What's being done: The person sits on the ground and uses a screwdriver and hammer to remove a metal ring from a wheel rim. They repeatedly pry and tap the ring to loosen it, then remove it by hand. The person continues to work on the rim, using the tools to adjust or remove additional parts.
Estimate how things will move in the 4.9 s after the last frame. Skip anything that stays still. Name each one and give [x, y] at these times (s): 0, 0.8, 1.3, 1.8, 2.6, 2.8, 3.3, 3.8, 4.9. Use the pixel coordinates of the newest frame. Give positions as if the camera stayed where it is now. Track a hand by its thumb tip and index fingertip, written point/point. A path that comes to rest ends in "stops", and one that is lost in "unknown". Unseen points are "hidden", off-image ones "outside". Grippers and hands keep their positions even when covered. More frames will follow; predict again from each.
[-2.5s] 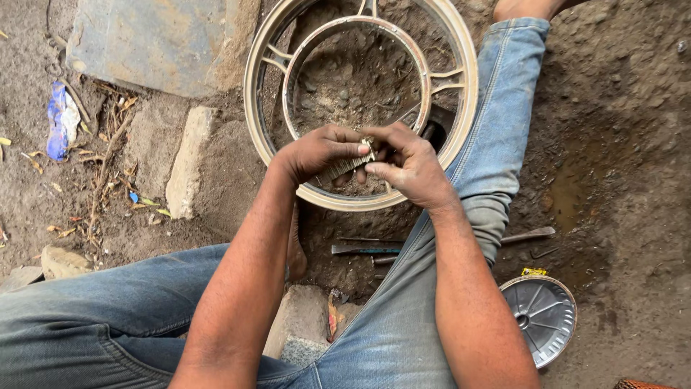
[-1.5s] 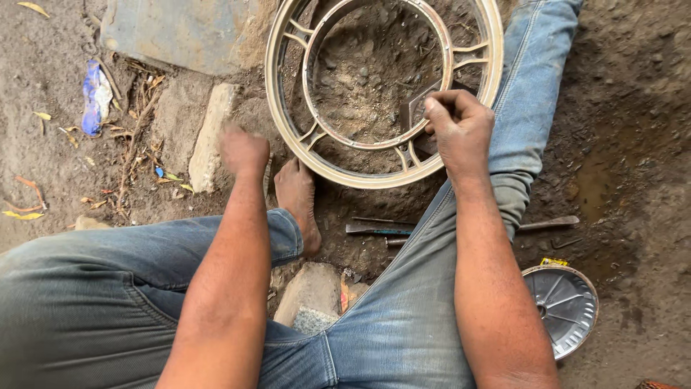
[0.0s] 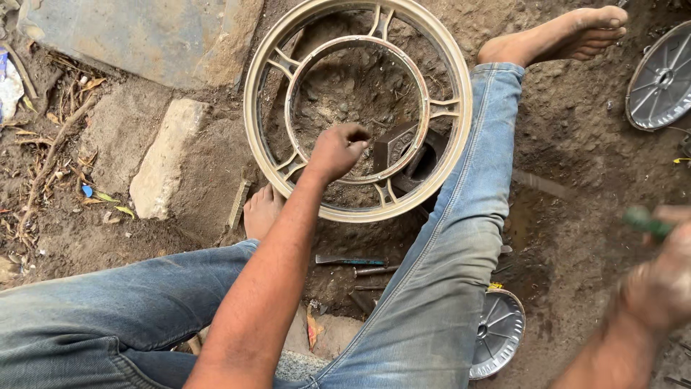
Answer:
green-handled screwdriver: [646, 221] [381, 89] [390, 109] [398, 126] [483, 134] [481, 134] [481, 146] [491, 169] [470, 157]
small screw: hidden hidden hidden hidden hidden [353, 168] [309, 126] [286, 156] hidden
left hand: [365, 143]/[368, 138] [379, 147]/[375, 148] [370, 154]/[363, 155] [373, 154]/[372, 150] [358, 165]/[351, 181] [359, 156]/[355, 161] [302, 117]/[313, 126] [284, 140]/[284, 145] [234, 175]/[233, 174]
right hand: [672, 228]/[647, 227] [372, 94]/[369, 82] [313, 69]/[334, 72] [371, 108]/[366, 112] [524, 107]/[496, 130] [515, 105]/[492, 129] [511, 113]/[493, 127] [522, 134]/[500, 148] [488, 121]/[475, 139]

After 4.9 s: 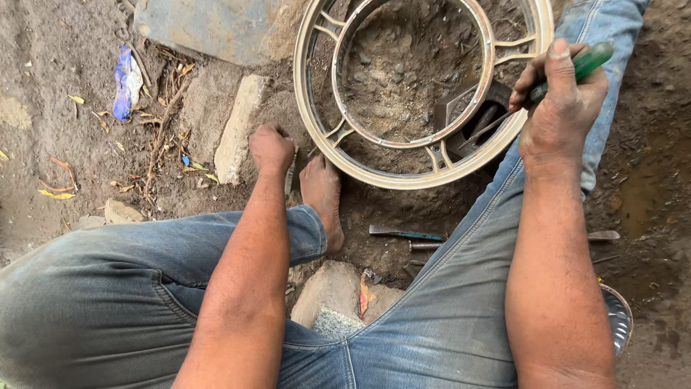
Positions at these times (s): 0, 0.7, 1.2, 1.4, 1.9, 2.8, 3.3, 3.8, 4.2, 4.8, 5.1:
green-handled screwdriver: [533, 97] [542, 95] [532, 73] [497, 54] [443, 62] [428, 32] [427, 52] [409, 28] [430, 64] [447, 95] [459, 115]
strip of collated screws: [290, 173] [282, 161] stops
left hand: [288, 136]/[287, 136] [254, 114]/[259, 111] [426, 123]/[416, 137] [423, 124]/[417, 141] [408, 108]/[421, 99] [422, 115]/[421, 114] [420, 112]/[417, 114] [420, 113]/[418, 108] [426, 100]/[415, 108] [404, 119]/[402, 128] [404, 126]/[408, 139]
right hand: [558, 44]/[542, 73] [567, 48]/[552, 72] [643, 35]/[557, 70] [579, 8]/[514, 54] [433, 21]/[413, 53] [394, 27]/[394, 58] [422, 21]/[407, 54] [380, 30]/[389, 61] outside/[372, 7] [396, 26]/[409, 61] [409, 26]/[420, 67]

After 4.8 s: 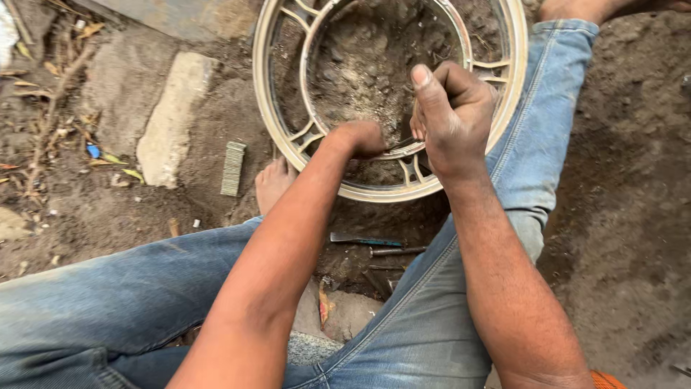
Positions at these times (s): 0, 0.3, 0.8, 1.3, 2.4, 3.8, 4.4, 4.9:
green-handled screwdriver: [449, 140] [466, 166] [504, 223] [489, 216] [511, 210] [504, 177] [505, 182] [515, 192]
left hand: [382, 142]/[377, 149] [381, 149]/[384, 162] [381, 149]/[383, 161] [383, 150]/[383, 164] [392, 165]/[385, 163] [405, 134]/[396, 145] [398, 151]/[394, 152] [398, 152]/[394, 153]
right hand: [421, 73]/[427, 110] [441, 81]/[444, 122] [651, 240]/[590, 258] [582, 213]/[552, 235] [592, 206]/[560, 228] [611, 162]/[574, 197] [611, 164]/[574, 198] [624, 175]/[584, 205]

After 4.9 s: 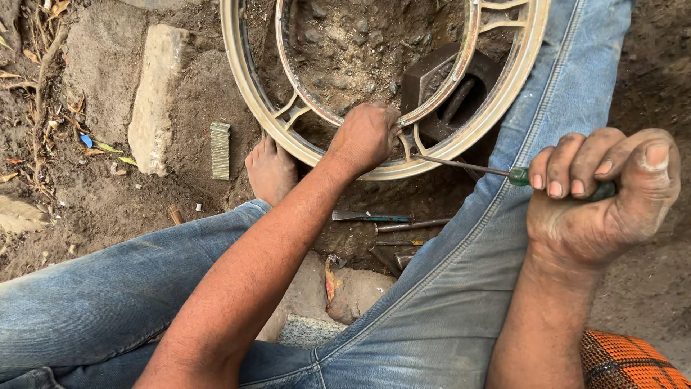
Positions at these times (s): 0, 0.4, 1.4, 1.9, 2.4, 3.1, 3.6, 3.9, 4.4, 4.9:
green-handled screwdriver: [516, 176] [532, 181] [441, 127] [440, 129] [461, 238] [471, 243] [469, 253] [477, 277] [483, 249] [478, 249]
left hand: [393, 126]/[388, 128] [401, 134]/[393, 128] [474, 149]/[460, 113] [467, 144]/[444, 122] [484, 232]/[471, 220] [480, 236]/[473, 218] [485, 238]/[472, 224] [496, 258]/[481, 243] [494, 236]/[483, 213] [488, 235]/[481, 214]
right hand: [653, 154]/[601, 190] outside/[630, 212] [483, 24]/[470, 73] [456, 49]/[460, 90] [493, 247]/[488, 253] [521, 233]/[499, 255] [528, 247]/[503, 270] [556, 281]/[516, 296] [580, 258]/[525, 269] [553, 237]/[513, 264]

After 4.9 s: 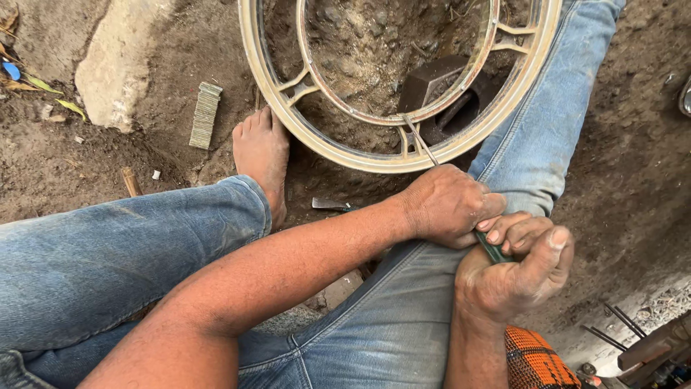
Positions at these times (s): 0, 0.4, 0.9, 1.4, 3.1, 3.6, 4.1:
green-handled screwdriver: [484, 240] [505, 150] [499, 107] [493, 66] hidden hidden [530, 154]
left hand: [484, 230]/[482, 211] [531, 163]/[511, 151] [460, 115]/[457, 94] [496, 79]/[494, 66] [449, 85]/[450, 75] unknown
right hand: [567, 231]/[521, 252] [585, 89]/[562, 118] [424, 58]/[435, 47] [490, 23]/[484, 19] [409, 3]/outside [576, 221]/[568, 221] [384, 258]/[393, 250]

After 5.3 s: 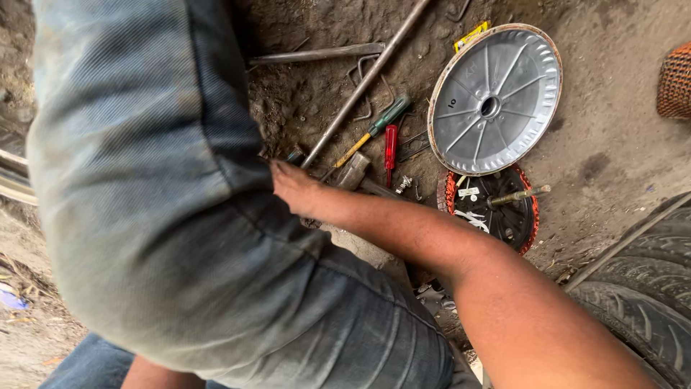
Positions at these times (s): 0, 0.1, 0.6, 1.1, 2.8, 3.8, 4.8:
metal hammer: [364, 182] [364, 182] [364, 182] [364, 182] hidden [361, 181] [380, 144]
left hand: [217, 240]/[196, 237] [217, 239]/[198, 236] [218, 235]/[202, 232] [219, 236]/[208, 234] [253, 184]/[254, 184] [220, 209]/[222, 207] [239, 223]/[243, 223]
right hand: [263, 165]/[249, 172] [262, 162]/[245, 172] [232, 168]/[225, 178] [272, 164]/[268, 169] unknown

